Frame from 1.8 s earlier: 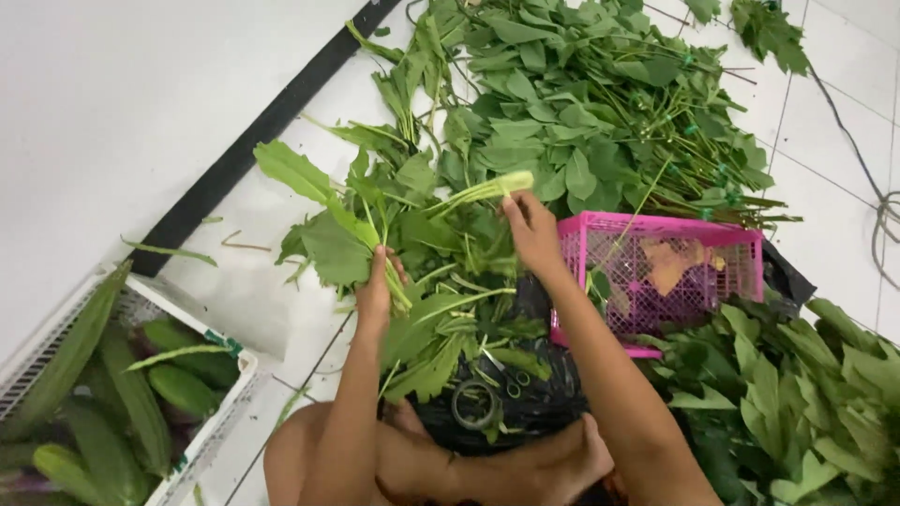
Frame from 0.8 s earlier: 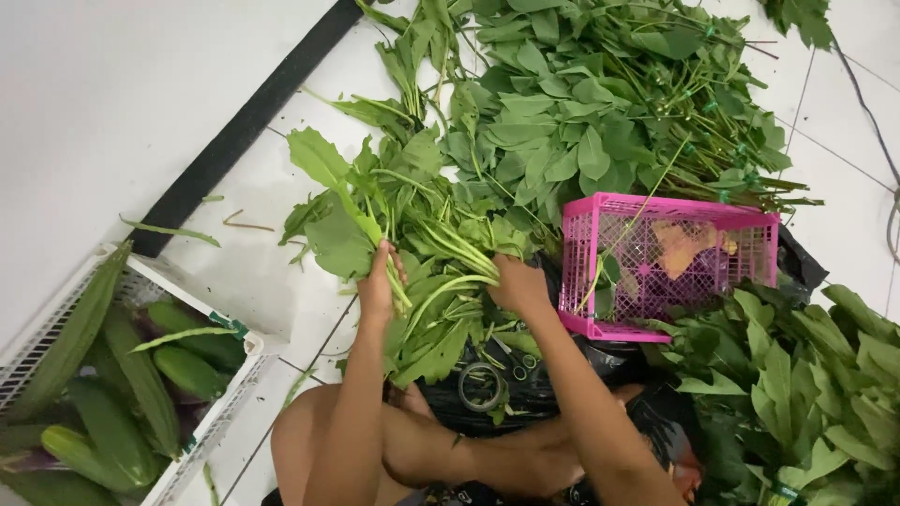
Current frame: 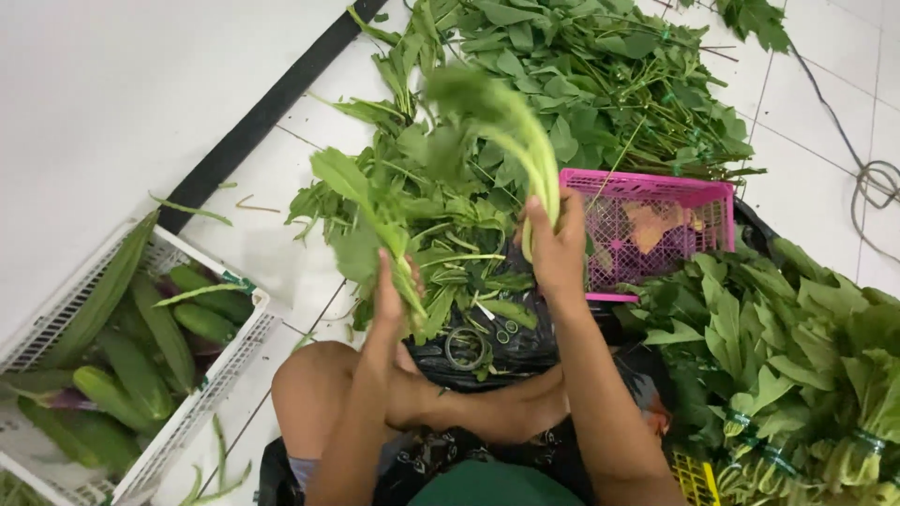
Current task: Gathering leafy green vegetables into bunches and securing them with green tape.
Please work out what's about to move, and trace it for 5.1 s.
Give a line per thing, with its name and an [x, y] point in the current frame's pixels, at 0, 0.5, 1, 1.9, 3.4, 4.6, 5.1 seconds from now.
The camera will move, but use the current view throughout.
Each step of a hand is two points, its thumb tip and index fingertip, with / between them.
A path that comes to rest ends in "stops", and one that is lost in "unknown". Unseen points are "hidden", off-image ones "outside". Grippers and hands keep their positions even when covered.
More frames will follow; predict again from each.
bunch of leafy greens with pale stems: [382, 236] [439, 268] [453, 257] [450, 264] [453, 256] [423, 266] [414, 277]
roll of green tape: [465, 347] [465, 347] [465, 347] [465, 347] [465, 347] [465, 347] [485, 329]
left hand: [378, 251]/[412, 261] [451, 260]/[457, 261] [429, 252]/[476, 254] [435, 360]/[461, 288] [496, 285]/[486, 274] [462, 285]/[453, 276] [450, 290]/[455, 300]
right hand: [537, 196]/[541, 195] [473, 321]/[481, 305] [479, 327]/[489, 315] [468, 341]/[469, 324] [461, 359]/[467, 323] [487, 324]/[491, 320] [489, 332]/[492, 326]

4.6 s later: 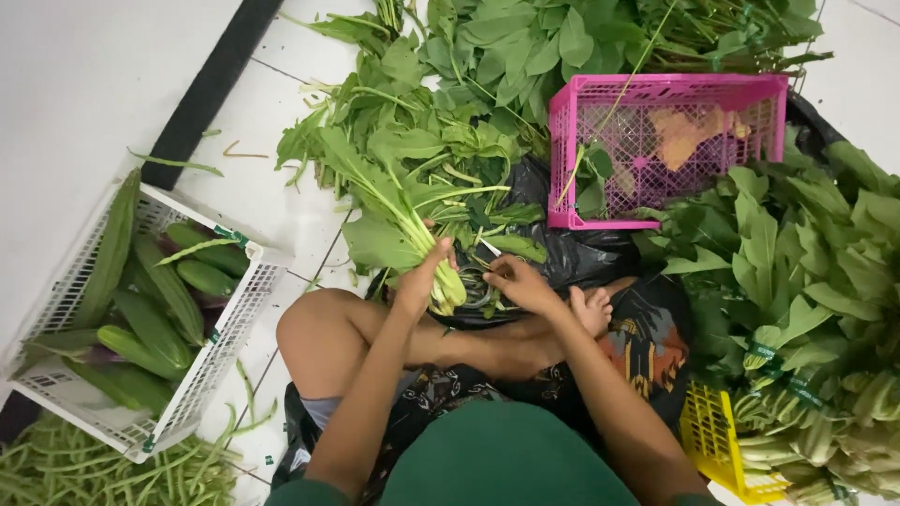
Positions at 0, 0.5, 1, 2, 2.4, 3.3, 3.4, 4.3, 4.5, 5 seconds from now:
bunch of leafy greens with pale stems: [402, 222] [407, 230] [421, 229] [420, 224] [425, 233] [440, 229] [439, 229] [428, 226] [431, 229] [441, 226]
roll of green tape: [475, 288] [480, 283] [496, 271] [489, 258] [496, 269] [496, 272] [499, 273] [504, 266] [506, 270] [500, 266]
left hand: [446, 239]/[438, 229] [446, 242]/[455, 251] [471, 254]/[456, 262] [488, 273]/[466, 257] [485, 272]/[471, 266] [495, 277]/[483, 274] [484, 274]/[479, 277] [476, 269]/[467, 260] [486, 267]/[478, 256] [488, 292]/[470, 284]
right hand: [486, 276]/[493, 270] [491, 282]/[496, 275] [516, 261]/[515, 253] [502, 261]/[509, 245] [514, 260]/[515, 253] [513, 268]/[512, 263] [523, 263]/[509, 274] [530, 262]/[527, 257] [534, 260]/[505, 266] [512, 266]/[508, 266]

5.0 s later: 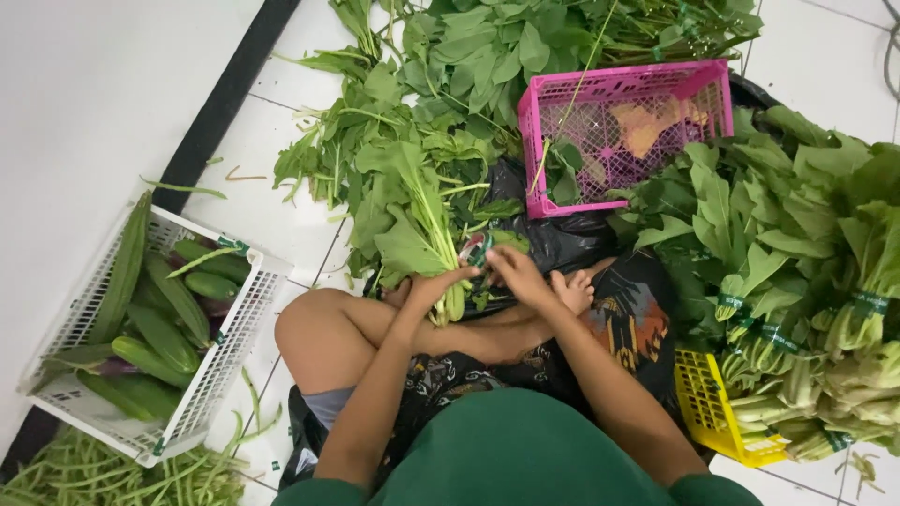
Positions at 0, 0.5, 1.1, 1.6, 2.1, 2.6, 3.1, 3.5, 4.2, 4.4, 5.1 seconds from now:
bunch of leafy greens with pale stems: [422, 225] [413, 228] [422, 233] [412, 233] [424, 236] [423, 238] [423, 233] [424, 247] [401, 342] [392, 358] [437, 311]
roll of green tape: [477, 253] [477, 269] [479, 280] [460, 260] [472, 260] [471, 262] [477, 261] [481, 287] [504, 375] [511, 395] [526, 378]
left hand: [469, 280]/[454, 278] [465, 258]/[459, 243] [460, 269]/[441, 269] [456, 255]/[447, 250] [450, 269]/[447, 266] [467, 267]/[446, 264] [466, 265]/[445, 258] [467, 289]/[444, 268] [457, 363]/[454, 356] [456, 387]/[458, 357] [494, 330]/[505, 317]
right hand: [486, 252]/[486, 256] [486, 264]/[486, 232] [485, 259]/[487, 257] [453, 277]/[466, 225] [469, 262]/[490, 243] [491, 252]/[488, 248] [478, 270]/[488, 247] [480, 303]/[490, 277] [554, 391]/[498, 359] [525, 424]/[523, 359] [502, 461]/[559, 397]

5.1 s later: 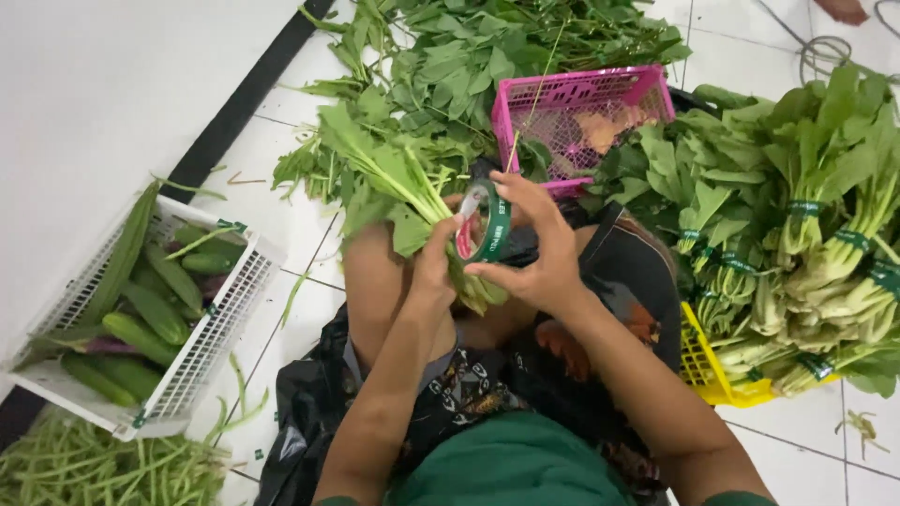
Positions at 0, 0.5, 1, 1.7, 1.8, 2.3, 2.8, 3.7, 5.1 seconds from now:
bunch of leafy greens with pale stems: [408, 194] [375, 136] [384, 132] [416, 116] [414, 116] [394, 121] [398, 121] [407, 147] [405, 128]
roll of green tape: [481, 224] [451, 133] [475, 99] [460, 118] [458, 115] [450, 115] [454, 121] [449, 133] [462, 114]
left hand: [455, 205]/[467, 204] [420, 140]/[416, 130] [414, 127]/[427, 139] [449, 115]/[441, 149] [447, 109]/[439, 145] [443, 120]/[426, 127] [443, 121]/[438, 132] [420, 150]/[434, 169] [445, 135]/[447, 148]
right hand: [460, 268]/[497, 188] [465, 130]/[479, 114] [491, 111]/[495, 89] [459, 99]/[474, 115] [452, 96]/[467, 107] [442, 123]/[459, 98] [476, 99]/[458, 102] [470, 95]/[454, 97] [474, 89]/[473, 78]

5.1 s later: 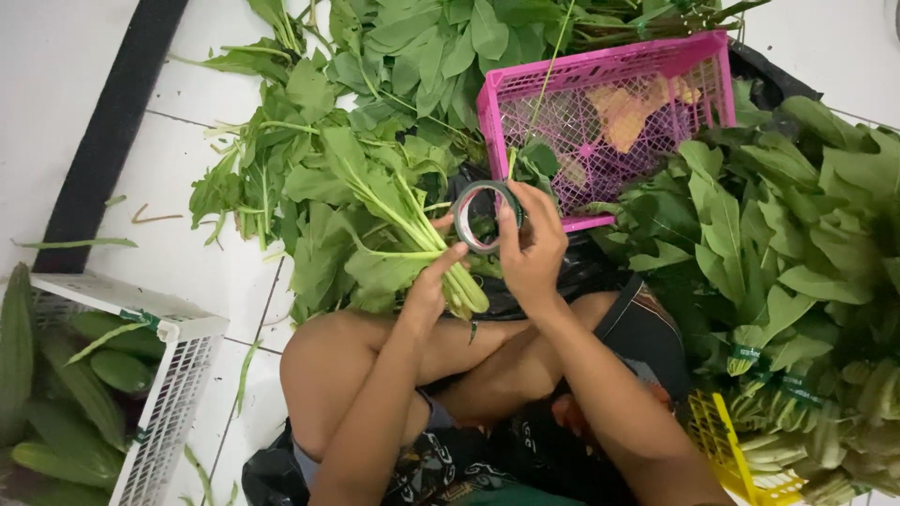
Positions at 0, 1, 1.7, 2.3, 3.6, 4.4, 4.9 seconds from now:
bunch of leafy greens with pale stems: [399, 219] [389, 201] [410, 191] stops
roll of green tape: [487, 216] [483, 245] [480, 269] stops
left hand: [461, 234]/[462, 241] [443, 231]/[442, 237] [460, 258]/[451, 244] [456, 254]/[450, 241] stops
right hand: [510, 204]/[508, 180] [496, 226]/[489, 219] [480, 253]/[489, 245] [477, 250]/[507, 275] [476, 256]/[483, 256] [475, 257]/[491, 245] [477, 253]/[504, 262]

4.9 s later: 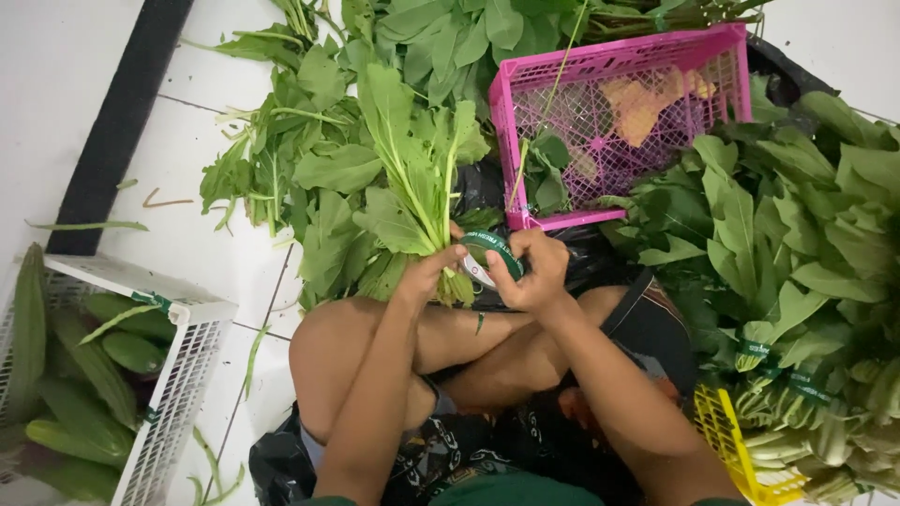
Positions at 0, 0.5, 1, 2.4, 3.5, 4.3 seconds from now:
right hand: [488, 247]/[514, 257] [489, 247]/[505, 247] [491, 237]/[498, 228] [498, 240]/[501, 236] [491, 234]/[500, 226] [492, 238]/[507, 240]

